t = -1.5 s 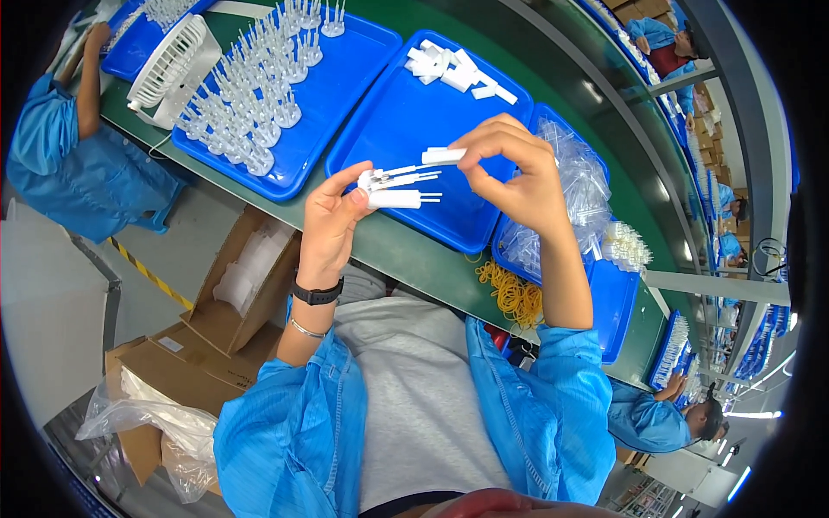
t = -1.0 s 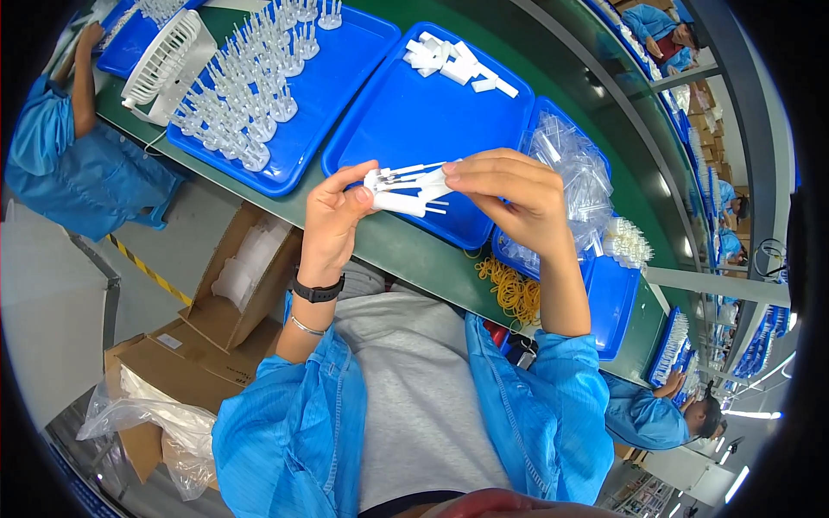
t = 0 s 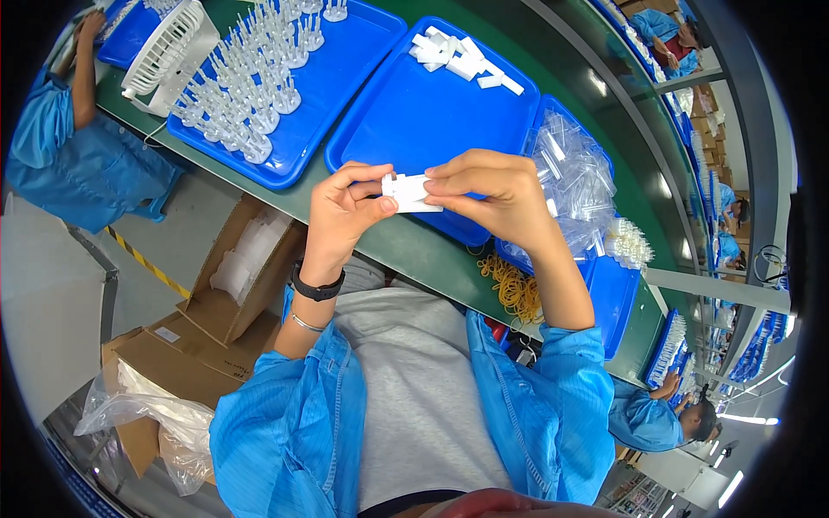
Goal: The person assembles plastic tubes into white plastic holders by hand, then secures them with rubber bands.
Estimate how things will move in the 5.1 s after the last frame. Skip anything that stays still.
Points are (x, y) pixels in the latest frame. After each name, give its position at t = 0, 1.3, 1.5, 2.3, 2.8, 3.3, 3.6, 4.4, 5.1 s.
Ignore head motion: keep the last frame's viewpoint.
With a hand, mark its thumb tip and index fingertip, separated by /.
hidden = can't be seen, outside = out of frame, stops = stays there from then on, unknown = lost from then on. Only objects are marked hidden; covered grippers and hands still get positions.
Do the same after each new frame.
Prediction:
white pronged plastic holder: (402, 192) (398, 175) (398, 177) (409, 189) (407, 194) (411, 193) (416, 191) (397, 177) (403, 181)
small white plastic sleeve: hidden (470, 117) (468, 144) (456, 168) (426, 186) (418, 182) (422, 184) hidden hidden
small white plastic sleeve: hidden hidden hidden hidden hidden hidden (459, 75) (466, 155) (452, 166)
left hand: (394, 200)/(389, 168) (372, 180)/(375, 155) (373, 182)/(374, 151) (396, 201)/(393, 161) (397, 207)/(394, 165) (394, 202)/(397, 162) (395, 199)/(400, 166) (374, 180)/(376, 151) (385, 189)/(382, 155)
right hand: (437, 200)/(435, 187) (477, 130)/(477, 112) (475, 152)/(479, 135) (473, 177)/(475, 163) (456, 196)/(441, 190) (455, 162)/(433, 147) (462, 85)/(464, 71) (475, 162)/(479, 148) (469, 173)/(465, 162)

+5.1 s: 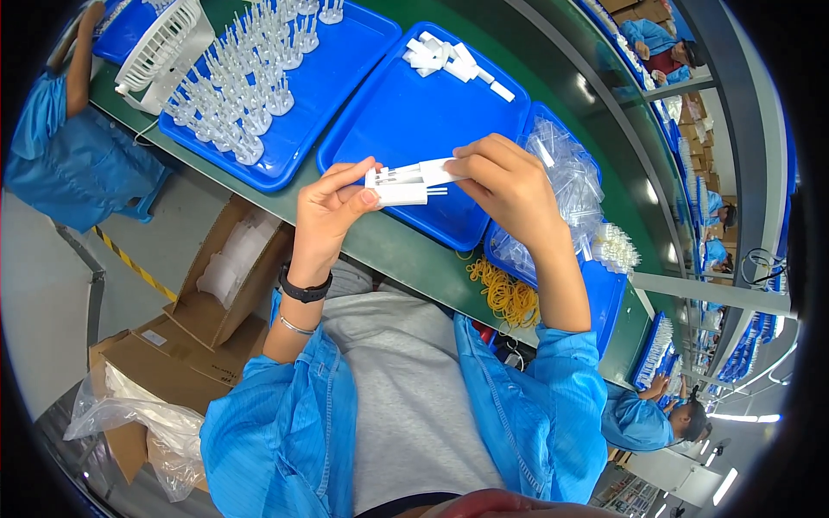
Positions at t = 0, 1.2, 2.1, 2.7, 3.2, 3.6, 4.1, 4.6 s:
white pronged plastic holder: (394, 185) (401, 205) (393, 194) (386, 181) (382, 185) (391, 195) (400, 204) (397, 207)
small white plastic sleeve: (443, 171) (408, 198) (397, 185) hidden hidden hidden hidden hidden
small white plastic sleeve: hidden hidden (442, 83) (453, 169) (459, 163) (442, 177) (434, 183) (412, 189)
left hand: (376, 193)/(373, 159) (385, 216)/(386, 177) (368, 193)/(376, 175) (362, 184)/(365, 154) (358, 187)/(362, 156) (369, 196)/(372, 163) (382, 208)/(384, 171) (370, 204)/(379, 174)
right hand: (460, 178)/(456, 167) (444, 211)/(425, 200) (455, 92)/(459, 83) (476, 178)/(473, 165) (483, 175)/(483, 164) (469, 188)/(470, 175) (462, 195)/(456, 180) (446, 207)/(436, 185)

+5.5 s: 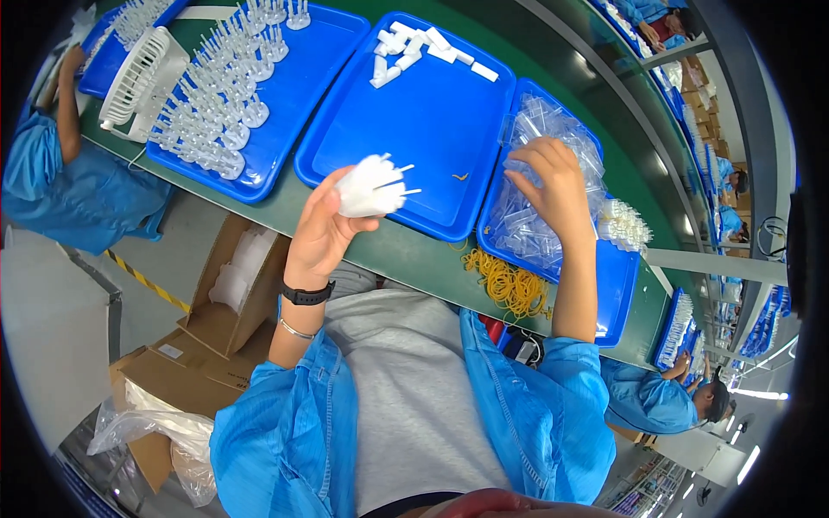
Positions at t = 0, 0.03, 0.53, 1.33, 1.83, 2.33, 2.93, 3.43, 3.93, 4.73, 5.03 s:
white pronged plastic holder: (370, 188) (373, 189) (384, 192) (386, 209) (381, 207) (384, 211) (385, 209) (381, 204) (375, 210) (372, 222) (373, 213)
clear plastic tube: hidden hidden (460, 175) (430, 201) (424, 193) (427, 202) (428, 199) (417, 198) (410, 201) (421, 210) (410, 202)
left hand: (321, 188)/(358, 164) (328, 189)/(359, 165) (370, 217)/(363, 176) (383, 230)/(378, 194) (374, 221)/(370, 193) (380, 223)/(376, 196) (381, 221)/(379, 195) (382, 214)/(377, 188) (384, 211)/(377, 190) (383, 223)/(381, 200) (375, 220)/(361, 195)
right hand: (519, 173)/(512, 151) (518, 174)/(513, 150) (478, 196)/(490, 164) (431, 221)/(449, 183) (444, 216)/(448, 190) (447, 219)/(449, 203) (447, 215)/(446, 201) (438, 211)/(435, 195) (431, 214)/(433, 199) (436, 220)/(436, 198) (418, 215)/(419, 179)

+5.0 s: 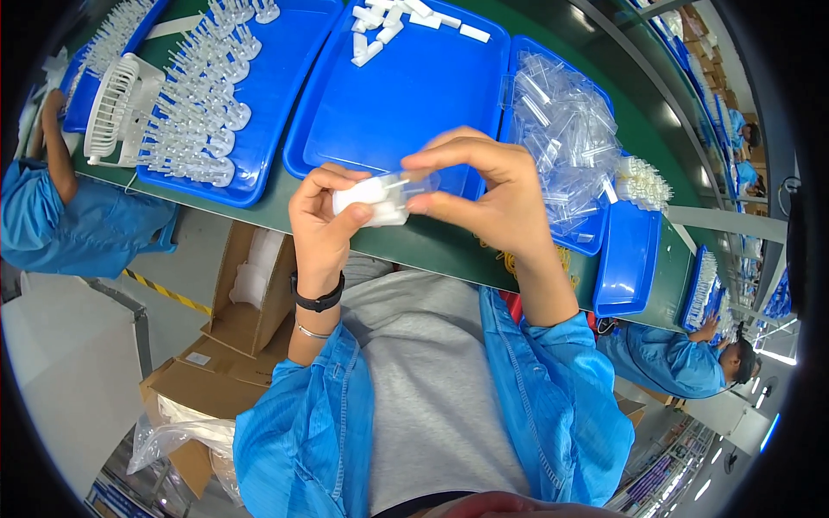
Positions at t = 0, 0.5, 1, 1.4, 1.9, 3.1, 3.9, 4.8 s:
white pronged plastic holder: (369, 202) (378, 187) (393, 196) (382, 183) (385, 189) (395, 198) stops
clear plastic tube: (404, 188) (405, 177) (417, 192) (396, 198) (398, 202) (408, 215) hidden hidden
clear plastic tube: hidden hidden hidden hidden hidden (491, 163) (440, 196) (445, 184)
left hand: (372, 209)/(355, 184) (339, 195)/(351, 156) (360, 196)/(369, 165) (357, 201)/(356, 162) (368, 206)/(364, 165) (375, 207)/(378, 173) (405, 215)/(394, 181) (404, 213)/(396, 186)
right hand: (415, 200)/(410, 162) (421, 194)/(418, 161) (418, 222)/(410, 187) (509, 182)/(507, 153) (512, 178)/(505, 154) (492, 176)/(504, 147) (438, 211)/(461, 174) (448, 204)/(466, 170)

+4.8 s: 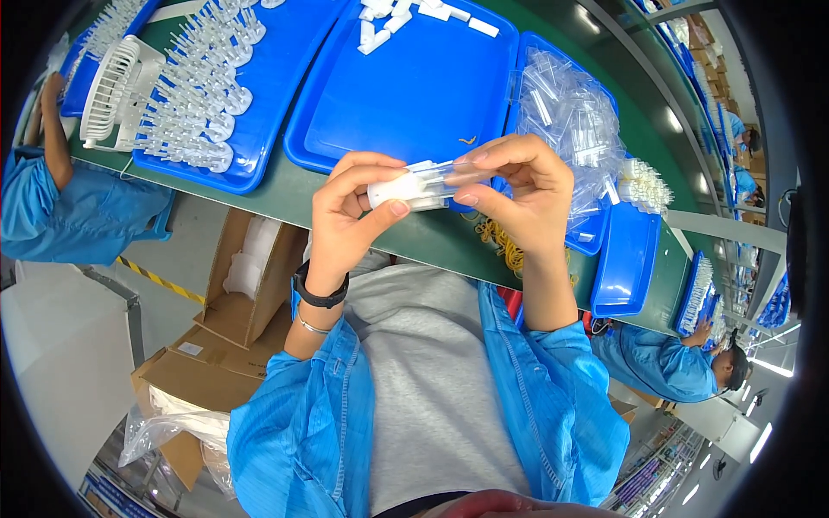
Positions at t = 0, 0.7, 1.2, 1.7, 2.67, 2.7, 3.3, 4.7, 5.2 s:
white pronged plastic holder: (402, 189) (388, 192) (386, 191) (386, 195) (377, 194) (378, 195) (390, 180) (404, 193) (411, 201)
clear plastic tube: (453, 175) (454, 181) (451, 179) (435, 182) (404, 188) (405, 188) (406, 186) hidden hidden
clear plastic tube: hidden hidden hidden hidden hidden hidden hidden (481, 174) (452, 186)
left hand: (408, 203)/(401, 175) (403, 198)/(392, 174) (402, 197)/(395, 175) (401, 200)/(394, 178) (369, 211)/(359, 161) (369, 212)/(360, 163) (378, 204)/(365, 165) (401, 208)/(396, 175) (415, 221)/(407, 183)
right hand: (457, 195)/(476, 161) (454, 202)/(465, 168) (452, 200)/(472, 166) (449, 193)/(449, 162) (418, 213)/(403, 176) (419, 212)/(403, 175) (414, 203)/(408, 178) (465, 189)/(501, 144) (437, 207)/(476, 161)

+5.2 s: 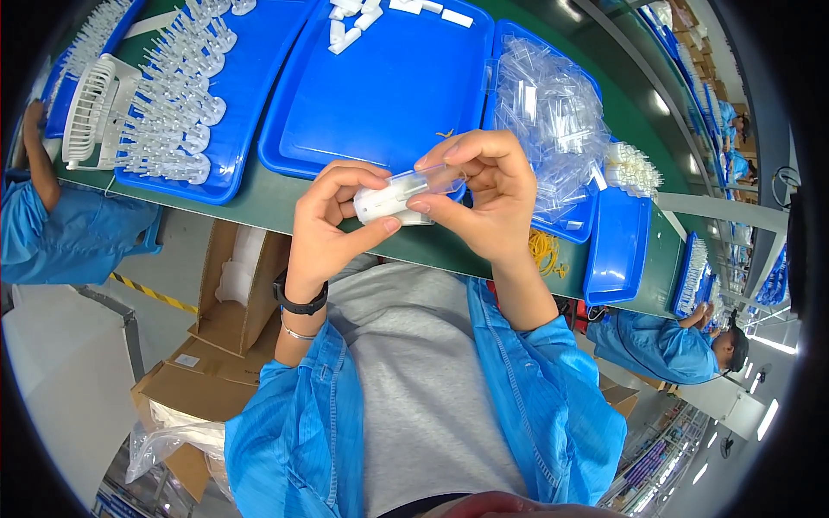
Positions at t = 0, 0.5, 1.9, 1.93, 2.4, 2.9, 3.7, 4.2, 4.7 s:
white pronged plastic holder: (389, 201) (379, 193) (372, 192) (372, 192) (369, 191) (375, 194) (378, 198) (387, 197) (391, 198)
clear plastic tube: (426, 183) (426, 184) (419, 181) (417, 182) (422, 179) (431, 179) (391, 190) (399, 192) (399, 189)
left hand: (394, 220)/(383, 182) (385, 208)/(376, 180) (390, 203)/(375, 180) (388, 202)/(374, 180) (386, 199)/(376, 174) (378, 211)/(369, 170) (378, 222)/(373, 166) (375, 210)/(374, 162) (386, 216)/(384, 169)
right hand: (413, 206)/(450, 156) (432, 194)/(429, 170) (440, 195)/(439, 177) (439, 195)/(437, 177) (431, 194)/(433, 177) (443, 187)/(439, 155) (405, 201)/(395, 185) (413, 204)/(403, 192) (438, 201)/(440, 157)

